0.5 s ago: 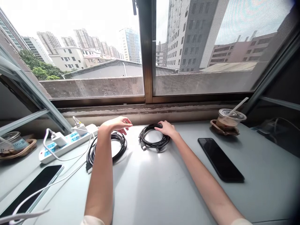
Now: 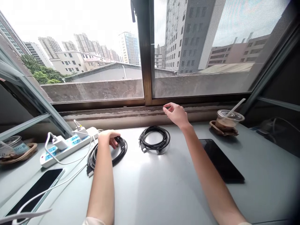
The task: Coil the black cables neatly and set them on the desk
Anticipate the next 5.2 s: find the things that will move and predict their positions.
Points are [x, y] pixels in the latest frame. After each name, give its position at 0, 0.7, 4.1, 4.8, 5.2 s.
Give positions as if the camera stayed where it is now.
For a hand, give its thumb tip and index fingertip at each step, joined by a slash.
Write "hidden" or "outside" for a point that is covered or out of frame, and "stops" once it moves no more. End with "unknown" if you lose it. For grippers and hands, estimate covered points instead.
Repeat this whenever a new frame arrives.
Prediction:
black cable: [108, 152] [110, 151] [102, 130] [87, 121] [102, 119]
left hand: [124, 135]/[121, 138] [124, 133]/[118, 138] [92, 101]/[82, 114] [46, 79]/[46, 126] [82, 97]/[90, 113]
right hand: [164, 109]/[164, 109] [166, 101]/[165, 104] [146, 132]/[144, 130] [132, 118]/[133, 119] [191, 80]/[177, 74]

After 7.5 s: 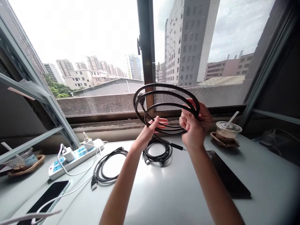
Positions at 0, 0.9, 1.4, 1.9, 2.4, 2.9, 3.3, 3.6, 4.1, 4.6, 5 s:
black cable: [166, 111] [157, 127] [157, 126] [156, 132] [151, 132] [149, 131] [151, 133] [153, 134] [156, 129] [156, 132] [159, 126]
left hand: [161, 117]/[168, 123] [152, 114]/[147, 112] [158, 116]/[150, 109] [145, 110]/[141, 122] [142, 110]/[133, 126] [138, 107]/[132, 123] [140, 109]/[131, 125] [146, 113]/[133, 127] [146, 111]/[136, 126] [145, 112]/[136, 125] [151, 117]/[146, 121]
right hand: [182, 108]/[184, 105] [164, 114]/[164, 100] [166, 113]/[162, 109] [162, 117]/[165, 132] [163, 128]/[155, 108] [160, 124]/[151, 114] [160, 130]/[154, 119] [161, 133]/[157, 123] [161, 124]/[159, 119] [159, 119]/[154, 107] [167, 113]/[163, 103]

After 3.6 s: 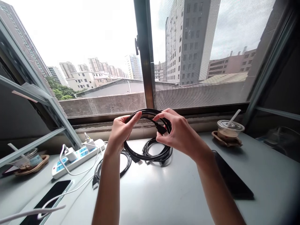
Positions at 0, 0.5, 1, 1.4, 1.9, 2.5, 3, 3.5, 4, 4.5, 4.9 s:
black cable: [147, 134] hidden [150, 134] [153, 127] [156, 138] [158, 148] stops
black cable: [112, 167] [112, 167] [112, 167] [112, 167] [112, 167] [112, 167] [112, 167] [114, 163] stops
left hand: [143, 113]/[130, 127] [143, 111]/[134, 126] [143, 112]/[133, 125] [149, 117]/[145, 121] [146, 137]/[147, 136] [150, 146]/[146, 146] unknown
right hand: [159, 133]/[154, 123] [159, 124]/[157, 118] [157, 119]/[151, 107] [165, 112]/[161, 103] [165, 133]/[163, 128] [164, 144]/[166, 140] [171, 125]/[172, 124] [175, 120]/[174, 119] [175, 119]/[173, 118] [175, 119]/[173, 118] [176, 117]/[175, 117]

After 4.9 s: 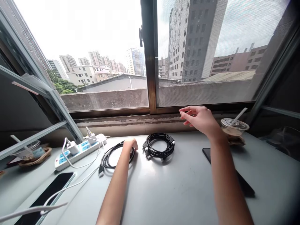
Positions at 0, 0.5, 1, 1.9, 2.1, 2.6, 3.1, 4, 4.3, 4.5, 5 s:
black cable: [117, 156] [119, 146] [121, 134] [117, 109] [121, 105] [137, 118] [152, 125] hidden hidden hidden hidden
right hand: [181, 114]/[179, 113] [180, 114]/[178, 114] [164, 125]/[165, 130] [164, 103]/[161, 121] [177, 97]/[174, 111] [225, 87]/[200, 95] [185, 103]/[174, 84] [172, 111]/[166, 97] [191, 99]/[183, 92] [170, 126]/[173, 96] [183, 112]/[177, 107]

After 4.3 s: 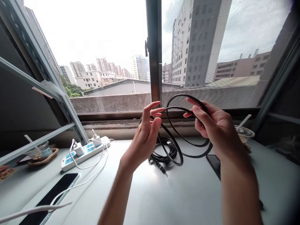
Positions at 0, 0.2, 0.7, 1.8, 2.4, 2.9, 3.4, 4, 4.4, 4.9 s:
black cable: [177, 130] [169, 131] [177, 138] [169, 117] [175, 126] [177, 121] [194, 126] [185, 123] [177, 113] [172, 116]
left hand: [159, 119]/[160, 105] [164, 123]/[164, 105] [166, 121]/[162, 100] [149, 111]/[142, 130] [152, 114]/[149, 131] [151, 109]/[147, 133] [168, 120]/[171, 135] [180, 136]/[185, 154] [164, 116]/[163, 120] [157, 113]/[158, 116]
right hand: [192, 106]/[186, 99] [173, 130]/[176, 102] [185, 117]/[180, 113] [186, 114]/[185, 105] [193, 120]/[184, 113] [192, 111]/[193, 100] [210, 115]/[212, 84] [193, 113]/[192, 88] [193, 104]/[196, 91] [187, 104]/[185, 94]

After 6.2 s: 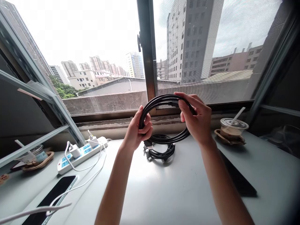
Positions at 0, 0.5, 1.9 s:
black cable: [166, 119] [168, 126] [153, 130]
left hand: [143, 105]/[146, 124] [150, 112]/[149, 127] [150, 109]/[145, 118]
right hand: [181, 102]/[175, 94] [180, 105]/[174, 99] [157, 112]/[155, 108]

